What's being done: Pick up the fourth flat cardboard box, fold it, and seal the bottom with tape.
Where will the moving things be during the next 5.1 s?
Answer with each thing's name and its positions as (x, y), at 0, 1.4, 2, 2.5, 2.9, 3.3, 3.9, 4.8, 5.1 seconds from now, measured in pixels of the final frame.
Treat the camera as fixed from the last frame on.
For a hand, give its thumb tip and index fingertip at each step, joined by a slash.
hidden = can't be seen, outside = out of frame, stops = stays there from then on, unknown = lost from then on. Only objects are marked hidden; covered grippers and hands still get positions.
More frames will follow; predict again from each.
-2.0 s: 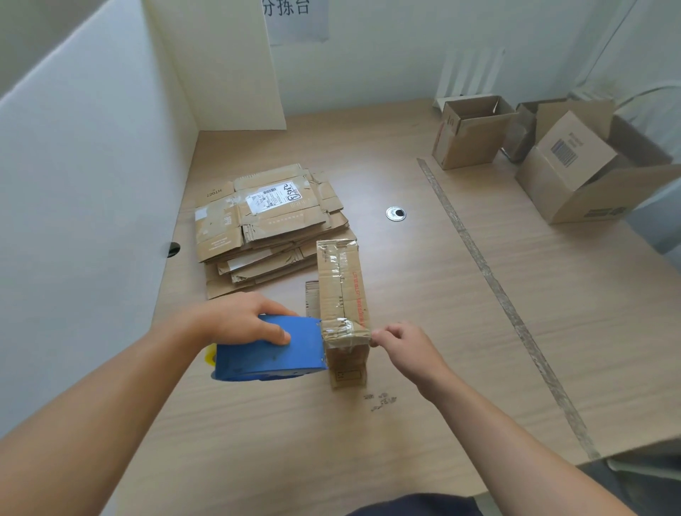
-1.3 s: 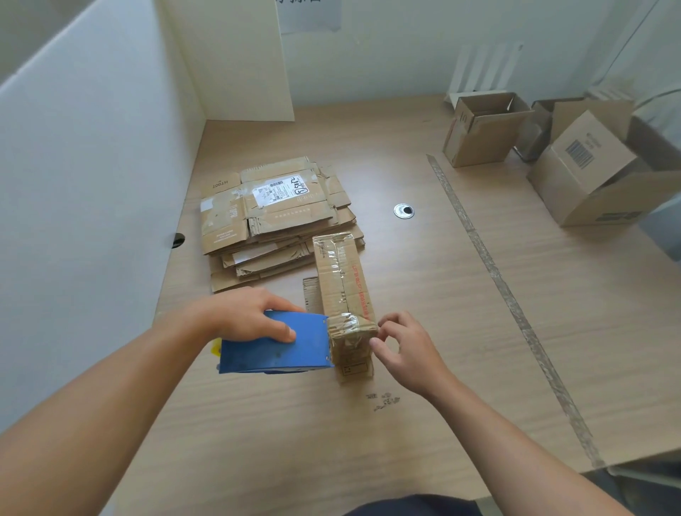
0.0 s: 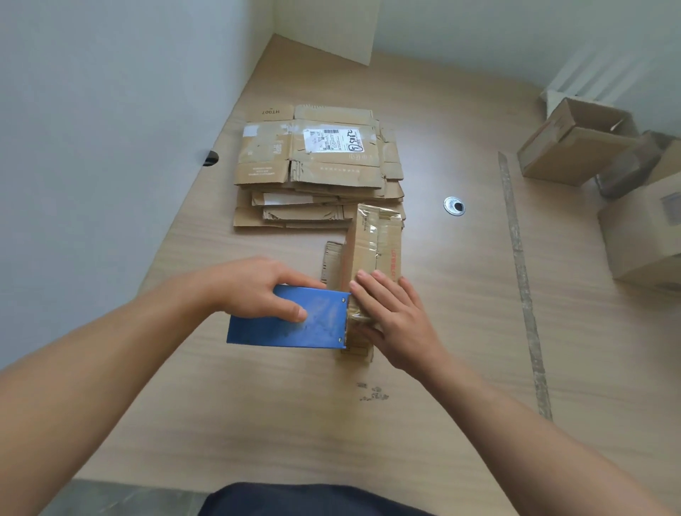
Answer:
blue tape dispenser with yellow roll: (287, 319) (297, 315) (294, 328) (231, 313) (231, 319) stops
narrow cardboard box with red print: (372, 271) (354, 269) (352, 284) (348, 308) (367, 307) (378, 307) (411, 322) stops
left hand: (307, 316)/(331, 293) (313, 301)/(325, 289) (310, 313)/(307, 301) (252, 324)/(250, 281) (282, 308)/(270, 285) (343, 324)/(325, 298) (344, 303)/(326, 284) (368, 302)/(337, 294) (360, 302)/(345, 301)
right hand: (361, 320)/(358, 281) (353, 316)/(352, 280) (345, 315)/(352, 280) (336, 313)/(342, 279) (397, 244)/(404, 218) (416, 254)/(415, 259) (449, 292)/(454, 305) (439, 291)/(445, 303) (432, 301)/(448, 306)

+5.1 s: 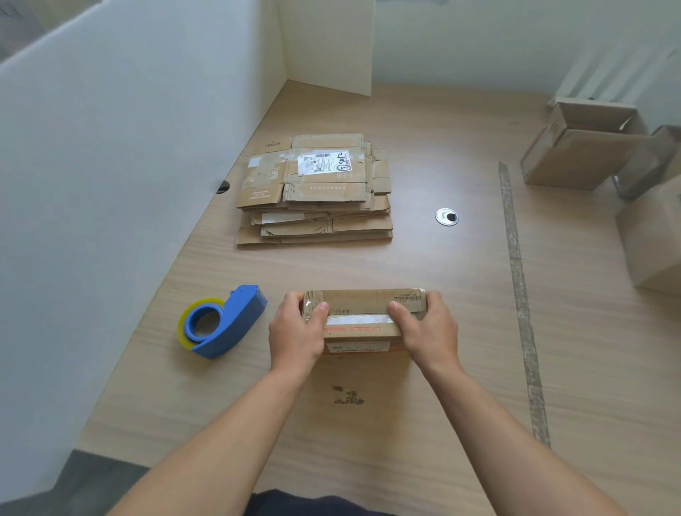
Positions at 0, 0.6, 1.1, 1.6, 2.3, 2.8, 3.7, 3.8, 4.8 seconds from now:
narrow cardboard box with red print: (364, 320) (364, 322) (367, 325) (370, 330) (375, 293) (390, 290) (369, 340) stops
left hand: (322, 302)/(311, 302) (301, 296)/(307, 291) (311, 296)/(319, 307) (310, 314)/(318, 303) (330, 287)/(324, 269) (331, 304)/(302, 265) (325, 339)/(309, 299) (324, 337)/(316, 300) (322, 342)/(312, 309)
right hand: (393, 302)/(411, 308) (418, 306)/(407, 298) (427, 314)/(429, 297) (426, 306)/(419, 298) (424, 314)/(418, 298) (453, 298)/(452, 289) (424, 327)/(429, 296) (417, 330)/(411, 310) (430, 298)/(426, 327)

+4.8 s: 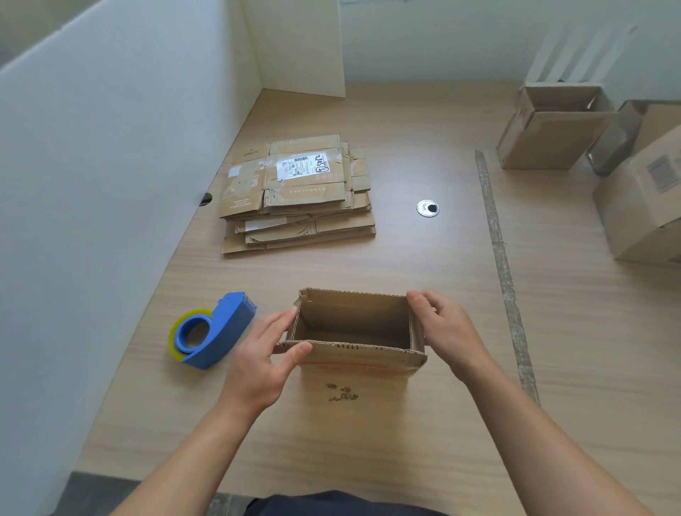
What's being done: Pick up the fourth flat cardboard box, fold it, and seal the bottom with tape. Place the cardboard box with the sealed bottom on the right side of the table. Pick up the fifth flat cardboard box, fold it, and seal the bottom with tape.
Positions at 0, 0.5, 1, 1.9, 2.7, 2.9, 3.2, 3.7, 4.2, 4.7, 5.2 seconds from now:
narrow cardboard box with red print: (354, 333) (357, 334) (357, 337) (358, 329) (535, 273) (543, 236) (545, 193) (536, 171) (529, 164) (550, 158) (550, 158)
left hand: (306, 340)/(295, 309) (304, 339)/(292, 299) (304, 354)/(287, 304) (302, 326)/(304, 304) (452, 267)/(457, 246) (494, 224)/(495, 206) (528, 174)/(526, 160) (534, 165)/(525, 159) (531, 166)/(514, 165) (482, 175)/(474, 167) (305, 193)/(300, 187)
right hand: (409, 288)/(409, 316) (413, 292)/(411, 316) (444, 342)/(430, 319) (408, 347)/(429, 310) (614, 293)/(669, 270) (627, 240)/(670, 216) (616, 181)/(645, 164) (587, 168)/(624, 146) (582, 164)/(608, 148) (548, 178)/(546, 179) (362, 191)/(372, 189)

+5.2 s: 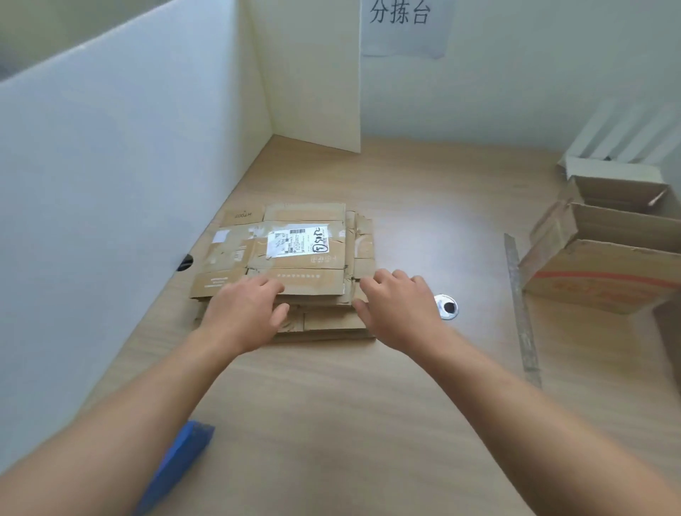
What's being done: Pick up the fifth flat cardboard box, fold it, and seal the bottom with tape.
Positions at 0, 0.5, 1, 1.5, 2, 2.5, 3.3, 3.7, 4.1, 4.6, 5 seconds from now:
cardboard box with white shipping label: (275, 250) (273, 251) (285, 257) (328, 383) outside outside outside outside (317, 504) outside outside
left hand: (286, 295)/(283, 282) (218, 260)/(215, 257) (236, 256)/(219, 240) (236, 460)/(234, 343) outside/(258, 490) outside outside/(206, 427) (254, 512)/(255, 471) (258, 479)/(258, 437) (241, 511)/(241, 477) outside/(240, 472)
right hand: (358, 301)/(372, 298) (315, 253)/(329, 251) (333, 249)/(358, 242) (386, 405)/(419, 350) outside outside outside/(423, 487) outside/(421, 453) (369, 482)/(402, 416) outside/(350, 472) outside/(301, 481)

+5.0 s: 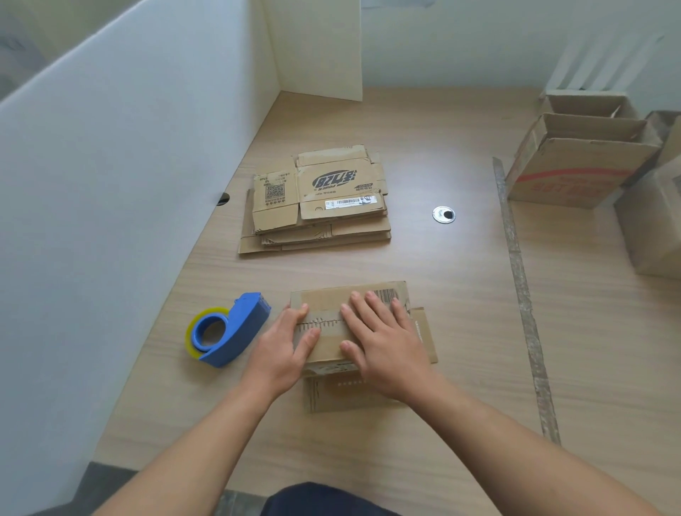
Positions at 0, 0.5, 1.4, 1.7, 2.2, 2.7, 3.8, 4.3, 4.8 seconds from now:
blue tape dispenser with yellow roll: (229, 331) (229, 331) (235, 324) (237, 305) (296, 314) (312, 319) (317, 317) stops
cardboard box with white shipping label: (354, 340) (348, 338) (342, 337) (346, 336) (362, 339) (364, 341) stops
left hand: (315, 328)/(307, 309) (270, 318)/(261, 294) (245, 325)/(235, 292) (245, 318)/(246, 275) (301, 334)/(319, 304) (313, 346)/(335, 309) (318, 347)/(344, 305) stops
right hand: (346, 342)/(350, 315) (343, 330)/(342, 301) (346, 325)/(345, 311) (346, 324)/(345, 309) (356, 315)/(349, 289) (362, 310)/(357, 312) (420, 310)/(431, 313) (406, 312)/(418, 303) (397, 299)/(403, 308)

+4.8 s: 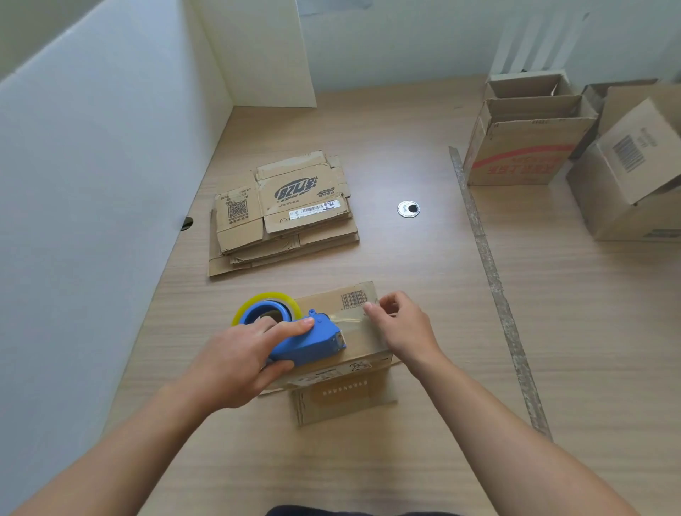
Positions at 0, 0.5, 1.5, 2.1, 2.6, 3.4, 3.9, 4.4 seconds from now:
blue tape dispenser with yellow roll: (289, 332) (292, 330) (229, 337) (172, 351) (186, 358) (227, 376) (232, 389) (212, 372)
cardboard box with white shipping label: (337, 351) (336, 349) (303, 344) (288, 345) (287, 350) (272, 348) (288, 352) (309, 337)
left hand: (292, 361)/(310, 314) (283, 342)/(313, 296) (233, 331)/(263, 307) (177, 343)/(213, 323) (193, 352)/(217, 338) (238, 364)/(250, 348) (238, 376)/(252, 351) (214, 363)/(221, 325)
right hand: (367, 301)/(375, 309) (366, 304)/(378, 309) (342, 308)/(369, 291) (343, 308)/(368, 293) (345, 309)/(369, 295) (272, 368)/(300, 315) (295, 368)/(307, 316) (320, 377)/(320, 340)

